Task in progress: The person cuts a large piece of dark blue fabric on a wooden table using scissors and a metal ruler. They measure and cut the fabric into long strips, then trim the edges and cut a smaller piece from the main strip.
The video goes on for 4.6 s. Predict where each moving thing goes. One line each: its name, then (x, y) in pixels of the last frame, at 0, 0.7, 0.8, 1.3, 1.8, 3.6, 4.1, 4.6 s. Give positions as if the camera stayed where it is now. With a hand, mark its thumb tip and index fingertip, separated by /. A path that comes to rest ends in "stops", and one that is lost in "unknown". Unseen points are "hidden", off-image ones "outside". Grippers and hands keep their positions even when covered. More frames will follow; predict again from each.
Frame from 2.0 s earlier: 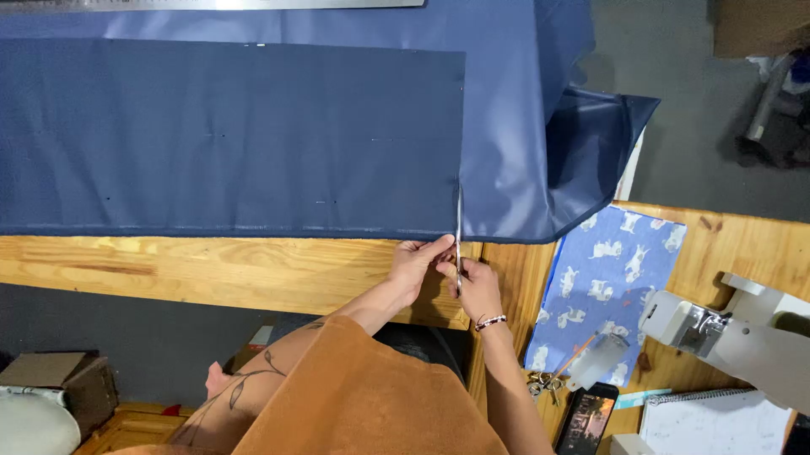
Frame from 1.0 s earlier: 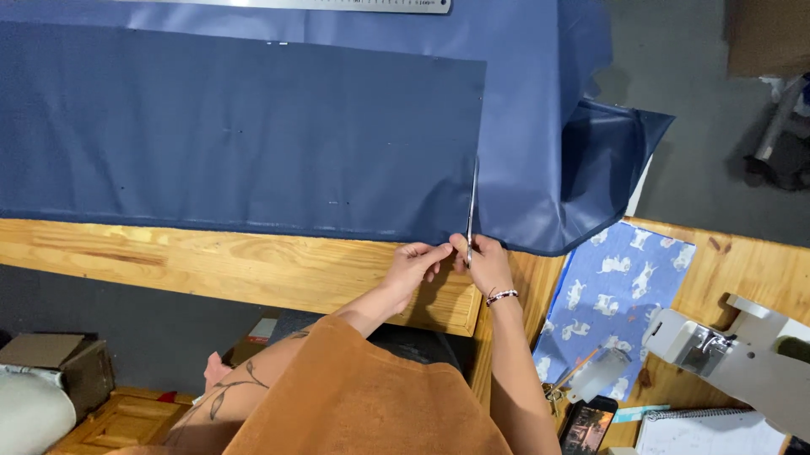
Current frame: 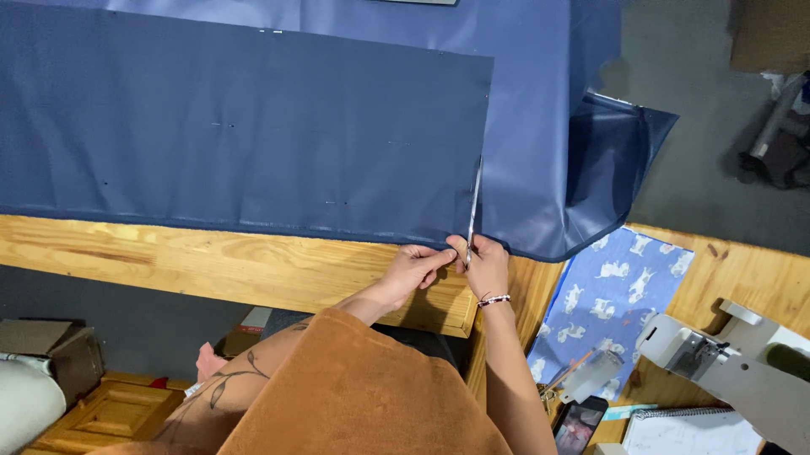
metal scissors: (473, 217) (480, 198) (480, 196) (481, 186) (483, 175) (481, 145) (483, 146) (486, 178)
right hand: (449, 233)/(456, 261) (457, 219)/(467, 241) (458, 219)/(469, 241) (457, 206)/(470, 232) (460, 195)/(473, 222) (457, 164)/(483, 189) (455, 169)/(485, 190) (462, 199)/(476, 233)

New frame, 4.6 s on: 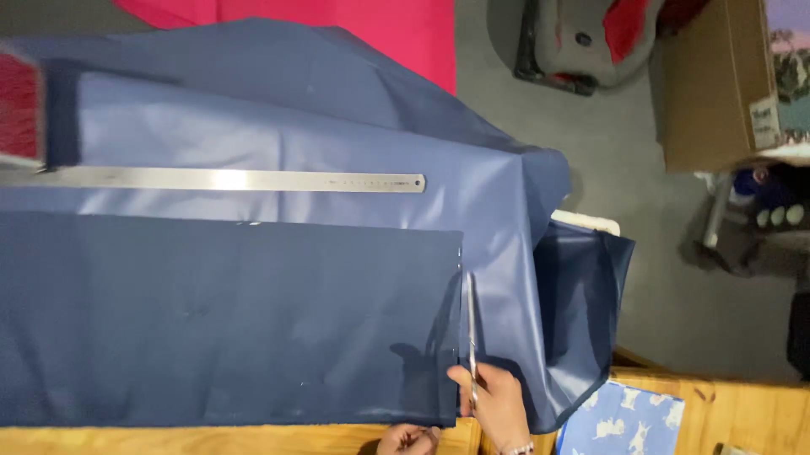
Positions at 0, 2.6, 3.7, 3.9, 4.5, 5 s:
metal scissors: (472, 341) outside outside outside outside outside
dark blue rectangular fabric panel: (228, 322) outside stops
left hand: (438, 429)/(428, 448) outside outside outside outside outside
right hand: (450, 367)/(468, 406) outside outside outside outside outside

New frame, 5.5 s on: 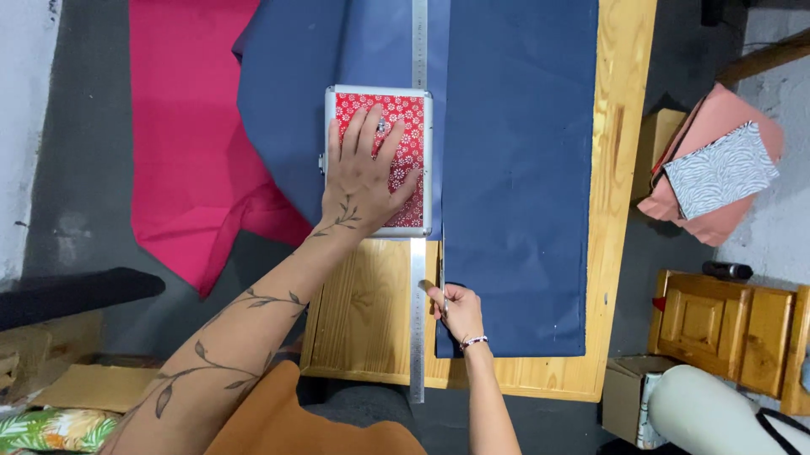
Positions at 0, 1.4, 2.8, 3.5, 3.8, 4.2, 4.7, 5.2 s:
metal scissors: (443, 278) (448, 255) (447, 225) (446, 212) (447, 201) (447, 197) (446, 180) (447, 170)
right hand: (422, 286)/(434, 312) (432, 271)/(441, 296) (430, 239)/(436, 268) (430, 223)/(437, 249) (429, 214)/(436, 239) (430, 209)/(438, 236) (430, 193)/(437, 220) (429, 182)/(438, 209)

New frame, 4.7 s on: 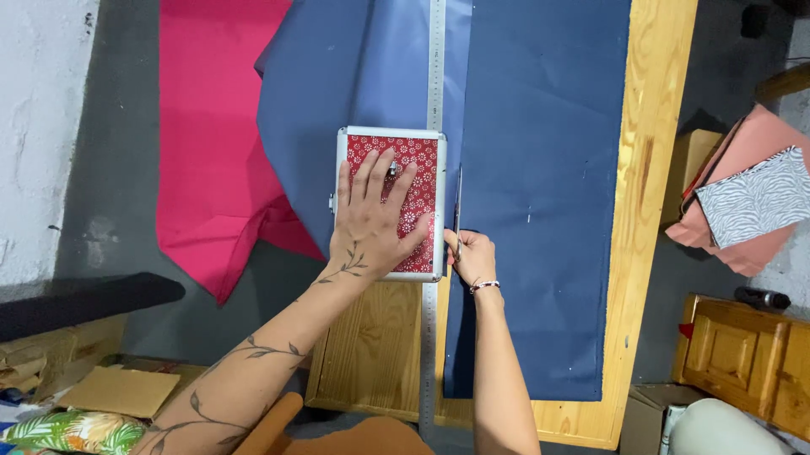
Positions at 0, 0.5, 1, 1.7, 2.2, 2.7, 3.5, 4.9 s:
metal scissors: (458, 217) (459, 206) (460, 193) (460, 169) (462, 157) (464, 143) (463, 126) (470, 112)
left hand: (427, 215)/(416, 166) (428, 216)/(416, 164) (430, 215)/(416, 164) (428, 217)/(416, 165) (428, 215)/(415, 163) (428, 213)/(415, 163) (427, 214)/(410, 159) (428, 39)/outside
right hand: (440, 230)/(447, 258) (440, 218)/(449, 245) (441, 204)/(448, 232) (440, 181)/(446, 210) (444, 166)/(447, 200) (449, 151)/(453, 184) (449, 138)/(458, 170) (454, 124)/(458, 146)

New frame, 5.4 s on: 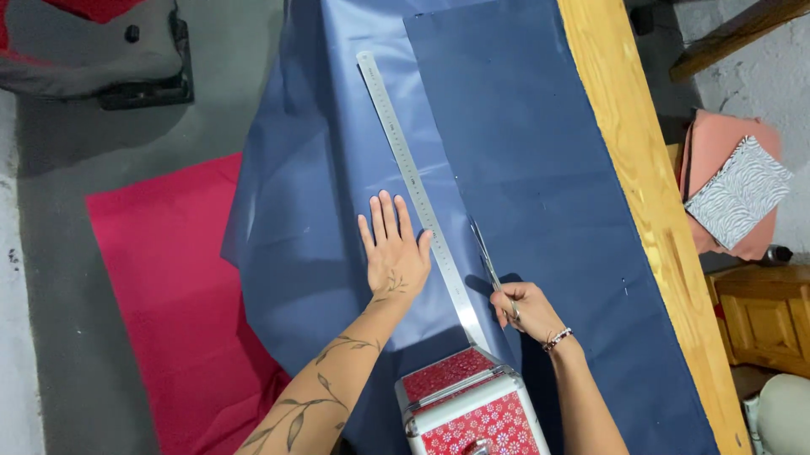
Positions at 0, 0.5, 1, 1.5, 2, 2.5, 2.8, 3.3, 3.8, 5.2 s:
metal scissors: (494, 274) (485, 253) (481, 241) (473, 229) (468, 213) (463, 202) (464, 207) (460, 189) (457, 174) (443, 132)
left hand: (430, 229)/(399, 198) (431, 224)/(401, 193) (429, 224)/(401, 189) (428, 219)/(402, 187) (424, 220)/(400, 189) (380, 102)/(348, 81) (380, 98)/(349, 76) (381, 97)/(349, 72) stops
right hand: (486, 293)/(499, 318) (474, 276)/(494, 296) (471, 266)/(494, 280) (462, 252)/(483, 271) (458, 233)/(475, 255) (452, 224)/(470, 243) (452, 229)/(472, 245) (445, 209)/(467, 229) (444, 194)/(467, 214) (430, 151)/(450, 172)

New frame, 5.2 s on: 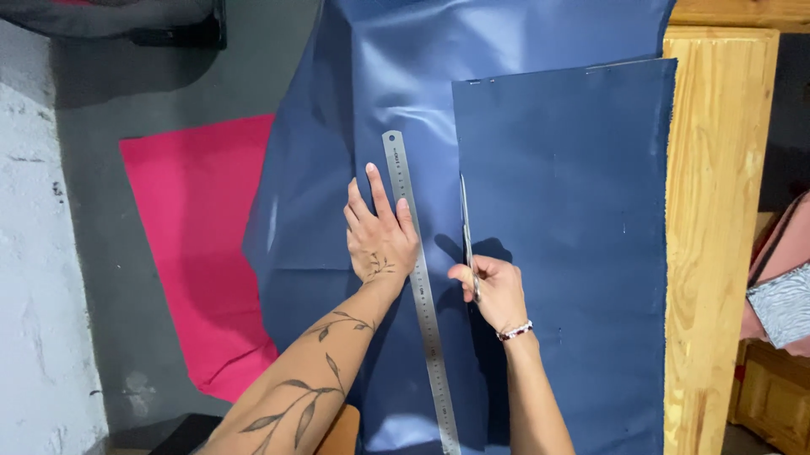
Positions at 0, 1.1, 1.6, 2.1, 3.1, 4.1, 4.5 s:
metal scissors: (468, 240) (465, 196) (466, 177) (467, 173) (468, 154) (576, 262) (607, 318)
dark blue rectangular fabric panel: (566, 288) (566, 288) (566, 288) (566, 288) (566, 288) (568, 277) (601, 303)
right hand: (446, 265)/(465, 290) (445, 212)/(456, 242) (449, 193)/(458, 223) (444, 192)/(463, 221) (448, 171)/(465, 201) (528, 268)/(583, 266) (565, 316)/(638, 318)

